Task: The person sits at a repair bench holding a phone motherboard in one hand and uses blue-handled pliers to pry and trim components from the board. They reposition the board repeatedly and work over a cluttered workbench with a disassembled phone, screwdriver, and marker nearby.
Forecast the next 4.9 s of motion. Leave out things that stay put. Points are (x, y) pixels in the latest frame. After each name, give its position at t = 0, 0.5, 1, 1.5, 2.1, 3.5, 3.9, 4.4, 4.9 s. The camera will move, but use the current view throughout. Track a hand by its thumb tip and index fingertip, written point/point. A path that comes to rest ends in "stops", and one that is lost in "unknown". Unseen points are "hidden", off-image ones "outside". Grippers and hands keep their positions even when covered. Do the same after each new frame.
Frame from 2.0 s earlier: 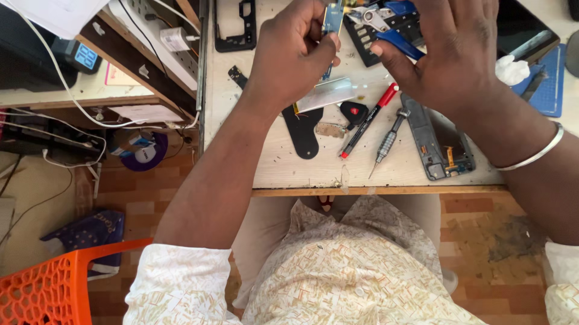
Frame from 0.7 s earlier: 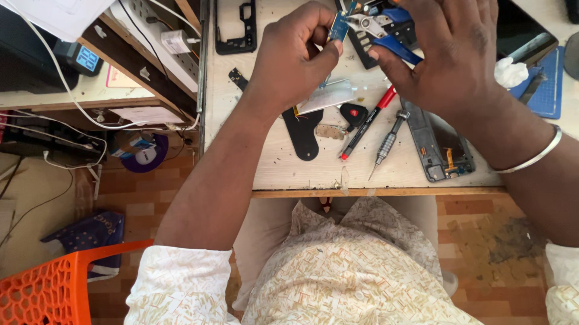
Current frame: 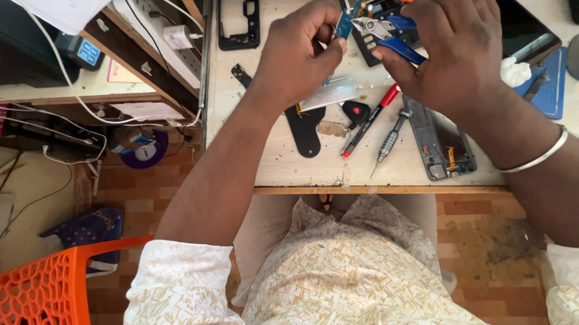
blue phone motherboard: (340, 34) (338, 30) (337, 33) (336, 33) (339, 33) (327, 33) stops
blue-handled pliers: (387, 33) (381, 37) (381, 36) (381, 35) (382, 35) (375, 46) stops
left hand: (344, 42)/(341, 26) (340, 37)/(338, 23) (340, 39)/(336, 27) (340, 38)/(338, 27) (343, 42)/(340, 28) (324, 34)/(326, 29) (321, 35)/(320, 28) (318, 38)/(315, 27) (319, 33)/(316, 25)
right hand: (397, 59)/(415, 24) (395, 62)/(409, 19) (392, 57)/(407, 19) (393, 60)/(407, 17) (393, 58)/(407, 17) (383, 67)/(399, 28) (377, 66)/(394, 24) stops

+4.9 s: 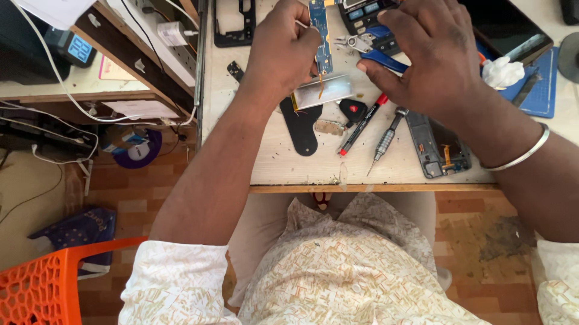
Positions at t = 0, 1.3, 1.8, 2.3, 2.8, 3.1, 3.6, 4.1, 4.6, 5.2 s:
blue phone motherboard: (319, 32) (324, 35) (324, 34) (325, 35) (318, 33) (318, 33) (319, 35) (320, 35) (320, 27) (322, 21)
blue-handled pliers: (370, 46) (365, 57) (365, 60) (367, 62) (368, 27) (373, 29) (365, 47) (365, 52) (376, 34) (376, 31)
right hand: (371, 68)/(390, 24) (363, 75)/(382, 31) (359, 78)/(384, 37) (362, 79)/(380, 40) (372, 54)/outside (377, 55)/(395, 6) (368, 68)/(385, 17) (367, 70)/(382, 21) (369, 58)/(396, 20) (387, 49)/(398, 13)

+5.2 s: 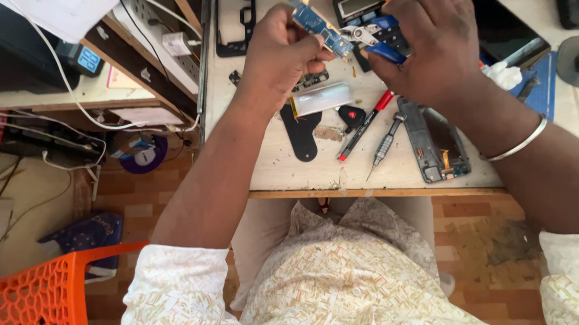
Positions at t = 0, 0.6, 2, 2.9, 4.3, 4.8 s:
blue phone motherboard: (321, 29) (327, 32) (315, 23) (319, 22) (324, 31) (333, 41)
left hand: (320, 36)/(316, 22) (323, 42)/(321, 21) (311, 21)/(312, 11) (317, 25)/(316, 15) (312, 26)/(314, 21) (328, 50)/(318, 11)

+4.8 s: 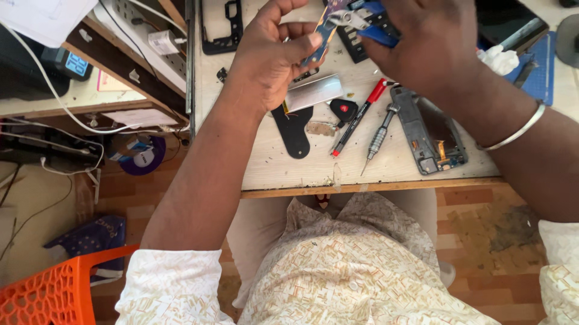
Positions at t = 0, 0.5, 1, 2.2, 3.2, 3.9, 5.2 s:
left hand: (318, 41)/(307, 1) (315, 43)/(316, 23) (313, 37)/(316, 18) (316, 42)/(318, 19) (315, 42)/(318, 21) (315, 41)/(320, 23) (313, 40)/(316, 20)

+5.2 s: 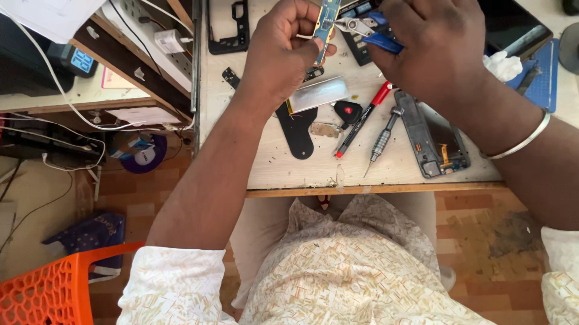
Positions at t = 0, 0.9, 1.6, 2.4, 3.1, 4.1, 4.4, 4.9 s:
blue phone motherboard: (325, 27) (324, 27) (325, 29) (324, 34) (322, 42) stops
blue-handled pliers: (371, 31) (371, 28) (372, 31) (370, 33) (366, 44) stops
left hand: (317, 42)/(322, 22) (321, 36)/(324, 20) (321, 41)/(325, 22) (324, 43)/(324, 22) (328, 47)/(324, 36) (328, 41)/(324, 32) stops
right hand: (390, 52)/(388, 13) (387, 51)/(389, 10) (385, 51)/(385, 13) (379, 55)/(386, 17) (378, 61)/(383, 25) (378, 61)/(381, 26) (379, 60)/(385, 29) (383, 58)/(387, 27)

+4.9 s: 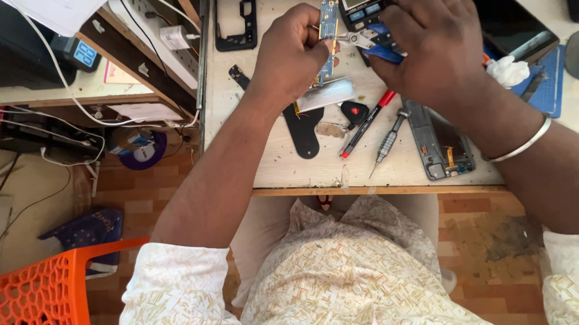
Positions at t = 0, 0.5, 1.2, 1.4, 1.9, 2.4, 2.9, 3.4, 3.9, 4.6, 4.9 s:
blue phone motherboard: (327, 41) (330, 38) (330, 42) (327, 44) (327, 39) (329, 37) (332, 39) (335, 41) (339, 42) (338, 35) (338, 36)
blue-handled pliers: (373, 43) (373, 44) (373, 44) (371, 51) (372, 43) (373, 43) (378, 33) (378, 32) (382, 27) stops
left hand: (330, 43)/(329, 29) (333, 44)/(329, 28) (335, 46)/(331, 30) (330, 47)/(328, 33) (328, 43)/(327, 28) (330, 44)/(331, 29) (330, 51)/(327, 36) (334, 52)/(334, 39) (333, 55)/(340, 38) (334, 47)/(336, 35) (333, 48)/(336, 36)
right hand: (389, 59)/(394, 29) (388, 61)/(393, 29) (383, 62)/(391, 29) (381, 66)/(386, 36) (390, 59)/(393, 27) (390, 62)/(393, 26) (393, 55)/(396, 17) (394, 54)/(393, 18) (393, 46)/(401, 14) (388, 48)/(404, 14) (388, 50)/(401, 15)

